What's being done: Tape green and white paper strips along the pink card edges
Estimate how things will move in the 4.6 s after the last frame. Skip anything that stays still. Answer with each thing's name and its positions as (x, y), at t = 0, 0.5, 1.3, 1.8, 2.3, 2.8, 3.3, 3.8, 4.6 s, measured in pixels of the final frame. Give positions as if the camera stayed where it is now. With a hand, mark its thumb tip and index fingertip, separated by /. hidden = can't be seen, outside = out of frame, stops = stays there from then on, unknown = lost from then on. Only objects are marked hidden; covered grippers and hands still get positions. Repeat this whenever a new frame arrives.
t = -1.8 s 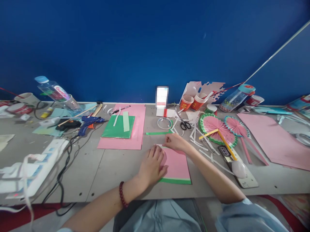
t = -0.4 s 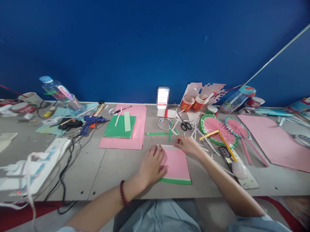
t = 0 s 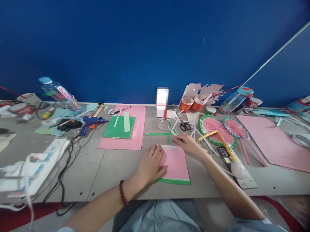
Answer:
pink card with green border: (173, 165) (173, 164) (171, 162) (169, 161) (166, 161) (165, 161) stops
white tape strip: (168, 146) (168, 145) (166, 144) (165, 143) (162, 142) (160, 142) (162, 143) stops
left hand: (166, 166)/(164, 152) (165, 165)/(164, 149) (165, 163)/(162, 149) (161, 151)/(155, 136) (155, 143)/(157, 143) stops
right hand: (175, 139)/(174, 143) (174, 147)/(173, 143) (179, 139)/(176, 138) (173, 143)/(172, 141) (170, 140)/(167, 139) (158, 140)/(154, 141) (158, 142)/(156, 146) (158, 142)/(155, 144) (159, 141)/(156, 142)

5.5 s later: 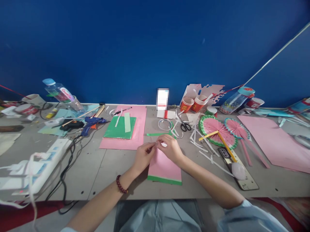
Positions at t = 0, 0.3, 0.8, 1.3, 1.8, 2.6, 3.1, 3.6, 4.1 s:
pink card with green border: (165, 163) (166, 163) (166, 164) (166, 163) (166, 165) (165, 162) (166, 152) (168, 157) (167, 158)
white tape strip: (164, 144) (163, 144) (163, 145) (163, 145) (162, 143) (160, 140) (173, 128) (184, 123) hidden
left hand: (155, 146)/(159, 144) (155, 145)/(158, 144) (156, 146)/(159, 145) (155, 146)/(158, 144) (156, 146)/(159, 145) (154, 144)/(156, 142) (151, 142)/(152, 143) (153, 146)/(155, 145) (153, 146)/(153, 139)
right hand: (160, 142)/(157, 143) (158, 142)/(155, 144) (158, 144)/(155, 147) (159, 142)/(155, 144) (158, 144)/(156, 148) (162, 138)/(161, 139) (181, 123)/(181, 124) (186, 116)/(187, 117) (179, 117)/(180, 120)

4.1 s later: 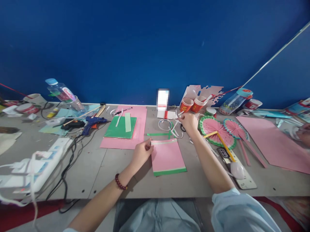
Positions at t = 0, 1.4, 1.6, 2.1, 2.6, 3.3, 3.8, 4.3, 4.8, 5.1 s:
white tape strip: (176, 124) (167, 122) (166, 120) (165, 121) (163, 123) (174, 130) (166, 132) (166, 132) (175, 132) (176, 131)
left hand: (153, 145)/(153, 139) (161, 122)/(164, 119) (162, 122)/(164, 120) (160, 123)/(159, 123) (158, 127)/(157, 128) (165, 139)/(168, 140) (162, 132)/(161, 132) (162, 132)/(160, 132) (168, 140)/(169, 137) (182, 170)/(179, 154)
right hand: (179, 118)/(180, 121) (171, 125)/(169, 125) (170, 124)/(168, 125) (168, 122)/(164, 120) (167, 125)/(163, 121) (175, 117)/(173, 112) (164, 127)/(162, 126) (166, 131)/(166, 133) (176, 133)/(177, 134) (178, 132)/(178, 129)

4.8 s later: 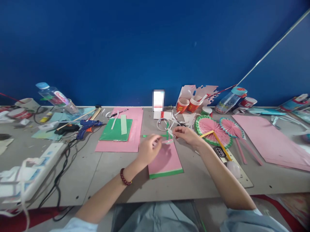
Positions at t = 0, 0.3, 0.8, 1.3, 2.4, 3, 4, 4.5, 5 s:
pink card with green border: (165, 160) (164, 156) (157, 144) stops
white tape strip: (171, 133) (172, 132) (172, 142) (173, 147) (169, 158) stops
left hand: (163, 142)/(165, 139) (179, 172)/(175, 156) (167, 172)/(169, 158) (168, 177)/(167, 163) (166, 176)/(167, 162) (166, 176)/(168, 163) stops
right hand: (172, 134)/(172, 135) (173, 133)/(174, 130) (172, 144)/(173, 145) (172, 151)/(174, 151) (169, 158)/(171, 163) (169, 158)/(171, 164) (169, 159)/(171, 163) (170, 156)/(174, 154) (172, 151)/(174, 152)

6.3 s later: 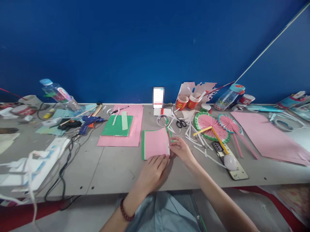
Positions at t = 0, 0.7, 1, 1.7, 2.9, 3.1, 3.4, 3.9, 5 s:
pink card with green border: (156, 144) (163, 148) (161, 150) (160, 153) (160, 154) (161, 154) stops
white tape strip: (168, 148) (168, 130) (165, 130) hidden hidden hidden hidden hidden (174, 129)
left hand: (165, 168)/(170, 157) (153, 140)/(158, 128) (153, 144)/(158, 131) (152, 143)/(157, 132) (152, 145)/(158, 133) (154, 145)/(158, 134) (153, 145)/(157, 132) stops
right hand: (169, 147)/(171, 140) (169, 131)/(166, 125) (165, 130)/(162, 130) (163, 136)/(160, 135) (163, 136)/(160, 137) (162, 136)/(160, 137) (163, 134)/(160, 136) (162, 136)/(160, 137) (180, 120)/(181, 121)

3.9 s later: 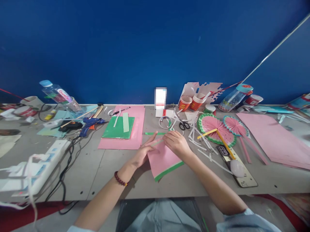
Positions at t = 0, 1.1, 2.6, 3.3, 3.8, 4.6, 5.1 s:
left hand: (156, 149)/(159, 134) (157, 149)/(158, 133) (154, 143)/(151, 136) (157, 144)/(149, 142) (155, 144)/(151, 139) (155, 141)/(151, 134) (155, 141)/(152, 134)
right hand: (165, 139)/(162, 140) (184, 122)/(184, 123) (174, 138)/(172, 140) (157, 135)/(156, 134) (159, 132)/(156, 128) (161, 139)/(161, 143) (160, 139)/(162, 143)

